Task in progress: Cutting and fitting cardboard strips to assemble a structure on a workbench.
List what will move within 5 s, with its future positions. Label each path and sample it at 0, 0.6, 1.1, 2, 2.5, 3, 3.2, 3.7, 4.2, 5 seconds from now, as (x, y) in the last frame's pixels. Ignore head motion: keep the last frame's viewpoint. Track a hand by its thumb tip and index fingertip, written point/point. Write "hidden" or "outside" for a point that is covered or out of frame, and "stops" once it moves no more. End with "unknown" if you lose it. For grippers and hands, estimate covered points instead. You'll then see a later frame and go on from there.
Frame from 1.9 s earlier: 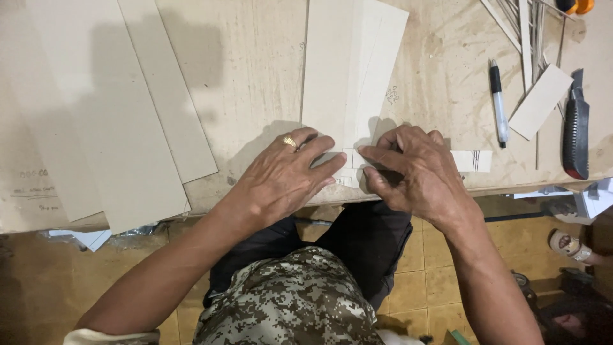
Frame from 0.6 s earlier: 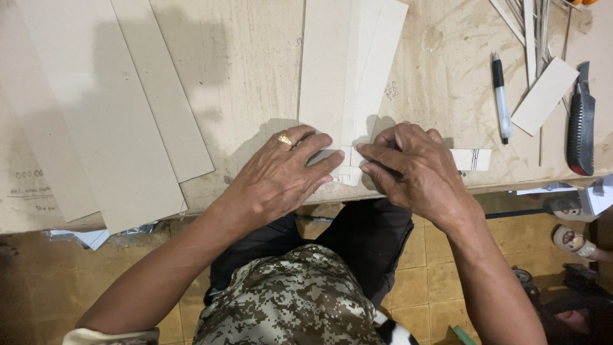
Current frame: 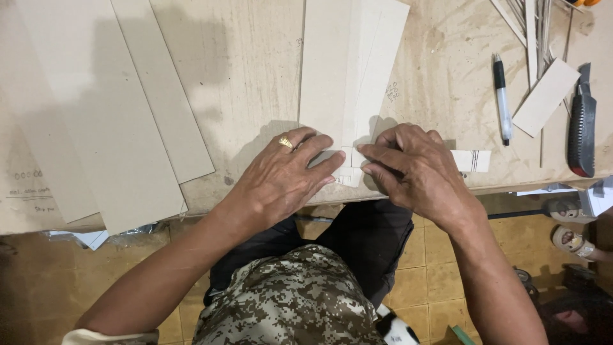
small cardboard measuring strip with pen marks: (461, 160) (460, 160) (461, 160) (461, 159) (461, 159) (490, 144) (513, 78) outside outside outside
left hand: (329, 181)/(335, 163) (330, 180)/(336, 163) (329, 180)/(336, 162) (329, 178)/(334, 162) (319, 170)/(333, 161) (323, 164)/(346, 108) (325, 168)/(348, 89) (332, 181)/(349, 79) (334, 175)/(349, 74) (334, 181)/(349, 84)
right hand: (366, 168)/(361, 153) (365, 168)/(359, 153) (365, 169)/(359, 152) (366, 167)/(359, 151) (367, 168)/(360, 151) (391, 145)/(385, 123) (417, 83)/(410, 60) (382, 9)/outside (378, 13)/outside (378, 12)/outside

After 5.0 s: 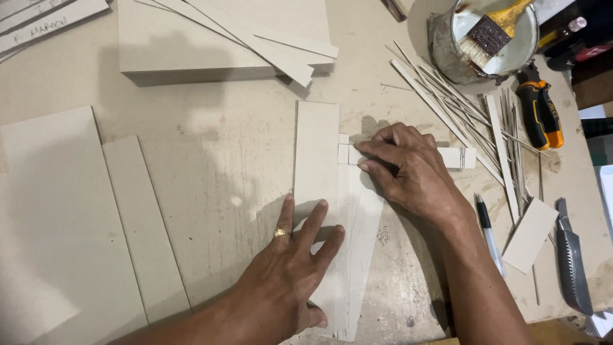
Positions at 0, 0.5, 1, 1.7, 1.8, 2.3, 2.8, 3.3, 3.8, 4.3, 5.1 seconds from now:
small cardboard measuring strip with pen marks: (447, 157) (448, 158) (446, 156) (445, 156) (446, 156) (446, 156) (448, 157) (461, 246) (453, 340) stops
left hand: (327, 328)/(339, 233) (329, 333)/(339, 232) (328, 334)/(339, 232) (327, 329)/(339, 231) (327, 329)/(338, 231) (328, 327)/(339, 230) (328, 327)/(336, 223) (316, 319)/(331, 218) (320, 329)/(331, 228) (336, 320)/(332, 232) (333, 337)/(336, 227)
right hand: (364, 167)/(356, 148) (364, 167)/(358, 147) (363, 166)/(356, 148) (363, 166)/(355, 146) (362, 167)/(355, 146) (363, 167)/(355, 147) (363, 168)/(357, 149) (369, 251)/(367, 225) (362, 333)/(352, 309) stops

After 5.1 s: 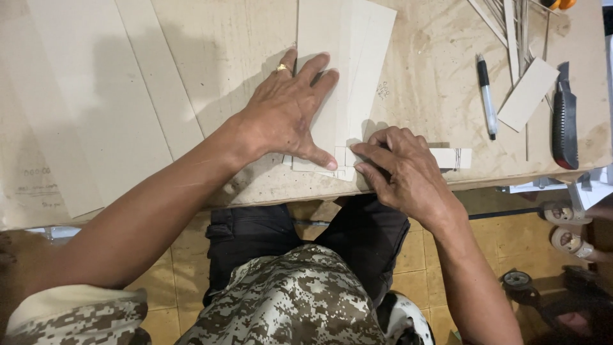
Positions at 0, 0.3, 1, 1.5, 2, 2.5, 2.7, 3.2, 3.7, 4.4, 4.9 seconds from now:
small cardboard measuring strip with pen marks: (442, 158) (441, 158) (440, 157) (441, 157) (441, 157) (440, 157) (441, 156) (467, 135) outside outside outside
left hand: (333, 172)/(337, 74) (327, 182)/(336, 72) (328, 182)/(336, 72) (328, 182)/(336, 73) (328, 183)/(335, 73) (333, 163)/(336, 74) (334, 163)/(336, 74) (322, 160)/(333, 81) (329, 156)/(335, 51) (330, 173)/(337, 62) (333, 178)/(337, 40)
right hand: (359, 167)/(352, 146) (359, 169)/(352, 146) (358, 167)/(352, 145) (359, 168)/(351, 146) (359, 167)/(352, 146) (359, 167)/(352, 145) (359, 168)/(352, 145) (379, 146)/(374, 121) (374, 11)/outside (365, 10)/outside (367, 11)/outside

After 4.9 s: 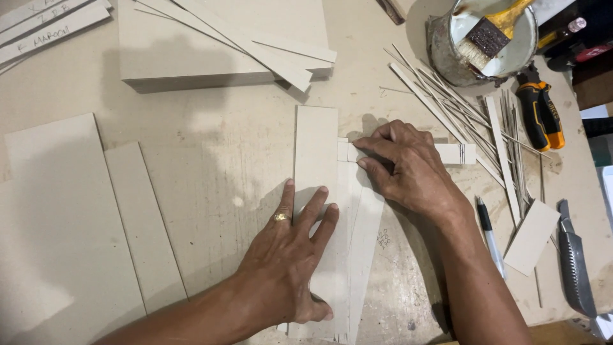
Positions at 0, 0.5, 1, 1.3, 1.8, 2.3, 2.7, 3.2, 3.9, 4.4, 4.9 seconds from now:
small cardboard measuring strip with pen marks: (446, 153) (447, 153) (448, 153) (447, 152) (469, 313) (455, 341) stops
left hand: (332, 322)/(335, 208) (333, 324)/(335, 207) (333, 324)/(336, 206) (331, 319)/(334, 204) (325, 317)/(333, 207) (326, 323)/(333, 215) (327, 323)/(333, 215) (330, 321)/(337, 245) outside/(340, 248) stops
right hand: (363, 164)/(354, 143) (363, 163)/(355, 143) (363, 163)/(356, 142) (363, 162)/(354, 140) (366, 321)/(360, 298) (362, 337)/(354, 312) stops

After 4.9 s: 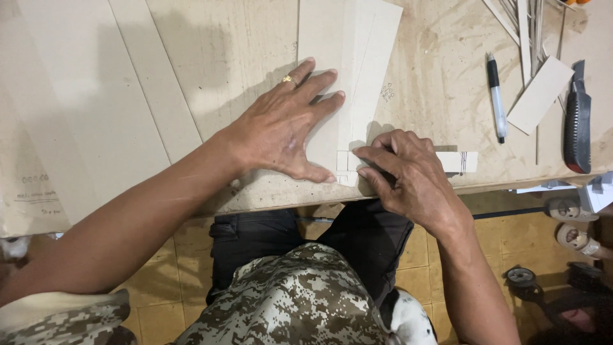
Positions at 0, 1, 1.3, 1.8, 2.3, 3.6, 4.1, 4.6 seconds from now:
left hand: (328, 184)/(343, 94) (329, 169)/(339, 100) (330, 176)/(342, 96) (326, 184)/(342, 96) (325, 184)/(341, 96) (326, 184)/(341, 96) (332, 164)/(341, 97) (333, 166)/(339, 86)

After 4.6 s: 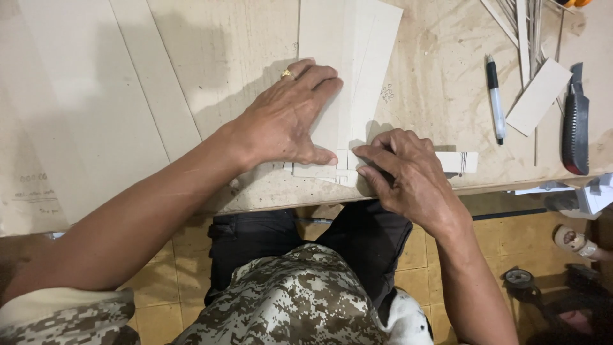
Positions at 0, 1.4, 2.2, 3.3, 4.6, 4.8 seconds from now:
small cardboard measuring strip with pen marks: (447, 162) outside outside outside (474, 26) (470, 133)
left hand: (333, 167)/(339, 87) (333, 180)/(342, 21) (333, 181)/(349, 24) (333, 186)/(347, 36) (337, 170)/(345, 56) (333, 168)/(343, 55)
right hand: (362, 171)/(355, 150) (369, 6)/outside (370, 10)/outside (370, 10)/outside (380, 35)/(377, 13) (364, 159)/(367, 136)

